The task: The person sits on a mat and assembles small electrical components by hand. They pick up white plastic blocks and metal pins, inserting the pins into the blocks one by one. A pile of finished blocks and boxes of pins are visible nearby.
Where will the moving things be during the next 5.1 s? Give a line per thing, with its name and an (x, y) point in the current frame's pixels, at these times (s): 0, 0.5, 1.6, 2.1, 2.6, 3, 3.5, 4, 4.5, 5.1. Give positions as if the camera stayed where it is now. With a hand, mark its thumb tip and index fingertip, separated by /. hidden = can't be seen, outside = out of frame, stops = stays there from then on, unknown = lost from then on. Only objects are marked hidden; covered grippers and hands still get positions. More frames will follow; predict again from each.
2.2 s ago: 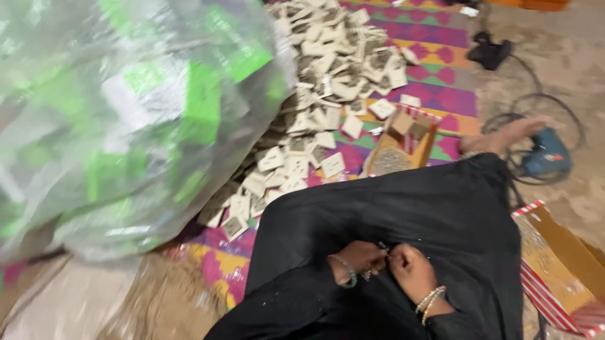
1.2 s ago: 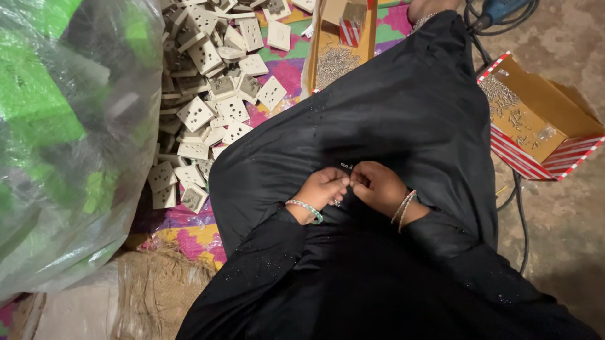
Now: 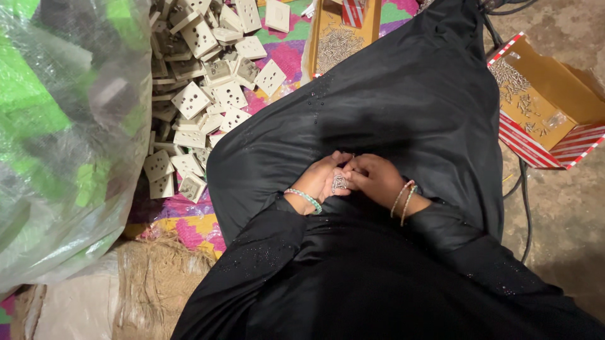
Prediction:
left hand: (335, 152)/(353, 158) (341, 154)/(355, 158) (342, 169)/(343, 172) (339, 167)/(341, 174) (339, 167)/(341, 174) (342, 165)/(344, 171) (343, 158)/(353, 166) (344, 158)/(349, 173) (335, 149)/(352, 153) (345, 163)/(351, 168)
right hand: (350, 174)/(349, 172) (343, 177)/(347, 179) (357, 176)/(356, 171) (360, 174)/(359, 172) (357, 172)/(355, 168) (359, 170)/(357, 166) (362, 165)/(363, 163) (364, 166)/(364, 162) (359, 171)/(354, 166) (355, 175)/(355, 169)

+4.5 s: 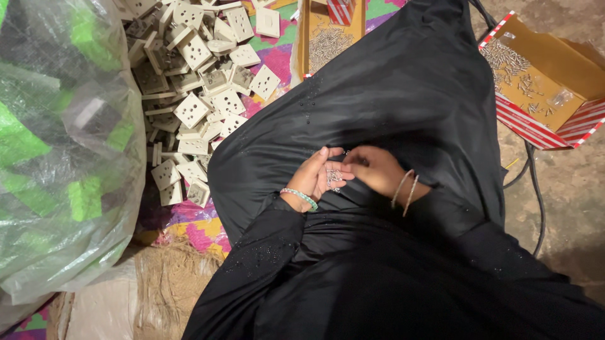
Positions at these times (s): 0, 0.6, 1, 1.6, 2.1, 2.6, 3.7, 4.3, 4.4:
handful of small metal pins: (334, 178) (331, 181) (331, 187) (335, 187) (343, 190) stops
left hand: (323, 147)/(343, 150) (336, 160)/(343, 165) (341, 169)/(344, 171) (341, 166)/(345, 170) (349, 166)/(352, 176) (351, 163)/(353, 171) (325, 151)/(346, 155) (334, 158)/(352, 159) (336, 157)/(354, 157)
right hand: (350, 167)/(346, 162) (345, 171)/(345, 166) (346, 170)/(343, 167) (349, 172)/(349, 166) (355, 172)/(353, 168) (356, 169)/(355, 165) (358, 167)/(355, 162) (343, 185)/(347, 180) (343, 184)/(346, 179)

